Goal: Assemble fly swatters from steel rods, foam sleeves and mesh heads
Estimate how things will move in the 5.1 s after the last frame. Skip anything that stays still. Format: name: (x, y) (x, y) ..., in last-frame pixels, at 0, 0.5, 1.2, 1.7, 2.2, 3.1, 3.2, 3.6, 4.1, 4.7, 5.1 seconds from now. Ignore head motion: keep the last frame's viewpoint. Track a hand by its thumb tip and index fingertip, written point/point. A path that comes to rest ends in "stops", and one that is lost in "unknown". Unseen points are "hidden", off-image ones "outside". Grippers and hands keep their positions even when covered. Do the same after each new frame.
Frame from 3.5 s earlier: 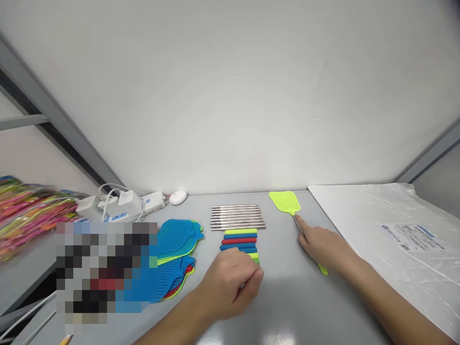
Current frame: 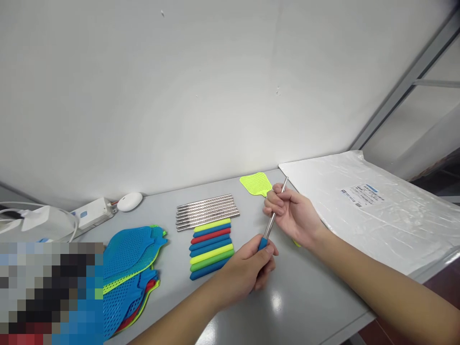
telescopic steel rod: (275, 213) (264, 217) (266, 243) (206, 220) (210, 230) (244, 222) (248, 221) (258, 218) (268, 212) (185, 232) (204, 235)
blue foam sleeve: (262, 246) (259, 252) (254, 245) (250, 240) (247, 264) (250, 249) (250, 248) (248, 243) (245, 238) (242, 233) (248, 230)
blue mesh swatter head: (131, 251) (131, 251) (131, 251) (131, 251) (131, 251) (131, 251) (131, 251) (131, 251) (131, 251) (131, 251) (145, 248)
left hand: (272, 245)/(273, 256) (271, 249)/(272, 260) (265, 244)/(282, 231) (199, 191)/(223, 207) (201, 209)/(225, 228) (272, 208)/(277, 226) (269, 200)/(273, 221) (265, 207)/(266, 229) (272, 210)/(271, 230) (169, 220)/(184, 225) (142, 254)/(137, 239)
right hand: (277, 196)/(283, 195) (257, 222)/(251, 232) (253, 246)/(245, 255) (241, 248)/(253, 258) (238, 279)/(246, 292) (246, 233)/(237, 230) (246, 228)/(236, 227) (250, 244)/(245, 243) unknown

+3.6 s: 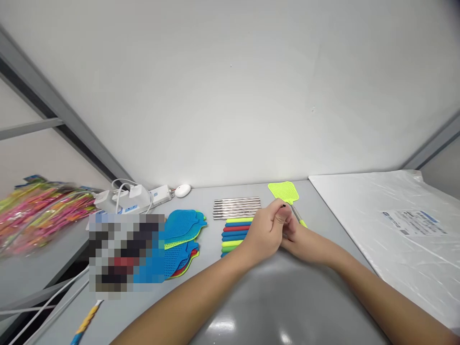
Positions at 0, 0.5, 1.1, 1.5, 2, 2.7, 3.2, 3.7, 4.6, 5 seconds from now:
telescopic steel rod: (283, 208) (293, 209) (233, 212) (240, 222) (241, 214) (241, 206) (248, 209) (248, 212) (244, 212) (244, 217)
blue foam sleeve: (271, 236) (269, 232) (266, 227) (271, 228) (271, 224) (273, 221) (287, 217) (284, 218) (271, 231) (274, 233)
blue mesh swatter head: (183, 224) (183, 224) (183, 224) (193, 224) (194, 221) (189, 188) (196, 194) (203, 198) (208, 186) (202, 191)
left hand: (289, 205)/(289, 224) (296, 209)/(293, 227) (217, 202)/(225, 209) (192, 225)/(189, 215) (191, 226)/(193, 216) (173, 201)/(177, 189) (206, 206)/(212, 199) (212, 210)/(219, 206) (225, 225)/(235, 222) (199, 198)/(214, 199)

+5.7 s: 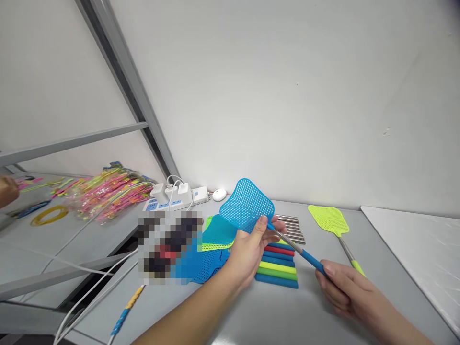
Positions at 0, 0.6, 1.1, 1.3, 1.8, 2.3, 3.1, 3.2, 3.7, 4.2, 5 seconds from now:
telescopic steel rod: (288, 241) (306, 257) (313, 257) (310, 252) (308, 265) (315, 260) (313, 258) (316, 261) (318, 269) (291, 340) outside
blue foam sleeve: (318, 265) (327, 274) (344, 284) (341, 279) (328, 288) (342, 286) (341, 281) (343, 282) hidden hidden outside
blue mesh swatter head: (247, 206) (264, 218) (266, 218) (264, 216) (267, 216) (275, 222) (270, 222) (273, 223) (277, 233) (218, 303) (113, 319)
left hand: (266, 216)/(276, 218) (286, 232)/(300, 238) (297, 251)/(303, 240) (271, 230)/(282, 228) (278, 228)/(286, 230) (290, 235)/(289, 240) (291, 237)/(298, 239) (296, 242)/(302, 245) (316, 260)/(317, 255) (276, 324)/(281, 307) outside
right hand: (324, 262)/(326, 290) (321, 279)/(316, 283) (326, 283)/(319, 271) (329, 278)/(320, 263) (321, 279)/(311, 300) (323, 277)/(312, 266) (322, 271)/(308, 264) (320, 273)/(314, 280) (320, 278)/(300, 269) outside outside

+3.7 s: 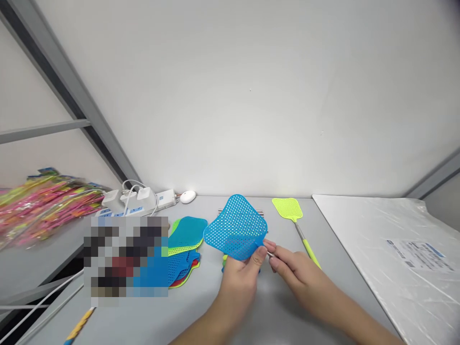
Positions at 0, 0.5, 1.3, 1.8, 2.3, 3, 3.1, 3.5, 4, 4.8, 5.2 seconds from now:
telescopic steel rod: (270, 253) (241, 318) outside outside outside outside outside (133, 304) (204, 232) (183, 231) (194, 232)
blue foam sleeve: hidden hidden outside outside outside outside outside outside outside (330, 331) (314, 332)
blue mesh swatter head: (236, 228) (174, 304) outside hidden hidden hidden hidden hidden hidden outside outside
left hand: (266, 246)/(269, 241) (228, 307)/(236, 293) outside outside outside outside outside outside (244, 258)/(264, 259) (225, 258)/(243, 261) (281, 304)/(302, 313)
right hand: (270, 260)/(257, 256) (247, 322)/(253, 337) outside outside outside outside outside (362, 344)/(358, 335) (369, 328)/(361, 324) (330, 338)/outside (310, 337)/outside

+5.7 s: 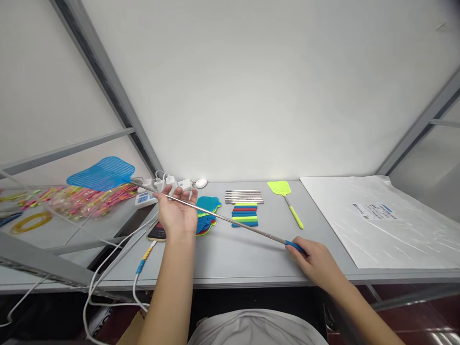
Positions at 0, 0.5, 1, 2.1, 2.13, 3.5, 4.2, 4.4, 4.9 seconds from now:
telescopic steel rod: (214, 215) (249, 220) (261, 225) (279, 197) (280, 197) (283, 202) stops
blue foam sleeve: (297, 248) (298, 246) (283, 236) (286, 205) (287, 206) (292, 221) stops
blue mesh swatter head: (104, 174) (180, 185) (219, 203) (264, 183) (266, 184) (273, 187) stops
left hand: (154, 192)/(172, 188) (228, 208)/(237, 207) (210, 200)/(216, 199) (257, 215)/(249, 202) (257, 216)/(252, 203) (300, 229)/(292, 220) (275, 230)/(273, 228) (243, 231)/(244, 232) (242, 238)/(240, 233)
right hand: (288, 247)/(298, 257) (288, 244)/(296, 255) (274, 237)/(284, 247) (285, 207)/(283, 205) (285, 206)/(284, 205) (296, 218)/(303, 228) (293, 215)/(303, 226) (263, 203)/(272, 210) (236, 190)/(237, 193)

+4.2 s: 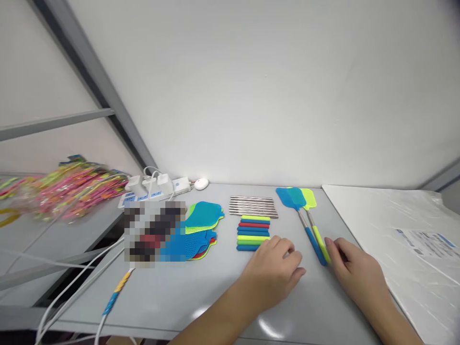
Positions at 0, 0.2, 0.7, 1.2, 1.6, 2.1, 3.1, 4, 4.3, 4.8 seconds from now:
telescopic steel rod: (251, 197) (251, 197) (251, 198) (259, 173) (297, 221) (316, 252) (279, 273) (271, 257) (270, 265) (273, 264)
blue foam sleeve: (249, 248) (249, 248) (255, 252) (259, 261) (257, 256) (259, 279) (266, 309) hidden hidden hidden
left hand: (301, 270)/(297, 263) (254, 263)/(255, 264) (251, 269)/(248, 262) (255, 271)/(250, 265) (247, 267)/(256, 256) (256, 286)/(257, 294) (249, 292)/(252, 272) (276, 263)/(277, 282) (275, 268)/(275, 285) (278, 273)/(276, 289)
right hand: (322, 243)/(337, 261) (282, 223)/(293, 234) (243, 196)/(245, 200) (257, 180)/(259, 178) (301, 211)/(305, 209) (329, 245)/(341, 249) (267, 275)/(265, 286) (266, 290)/(259, 290) (266, 291)/(262, 299) (268, 291)/(258, 296)

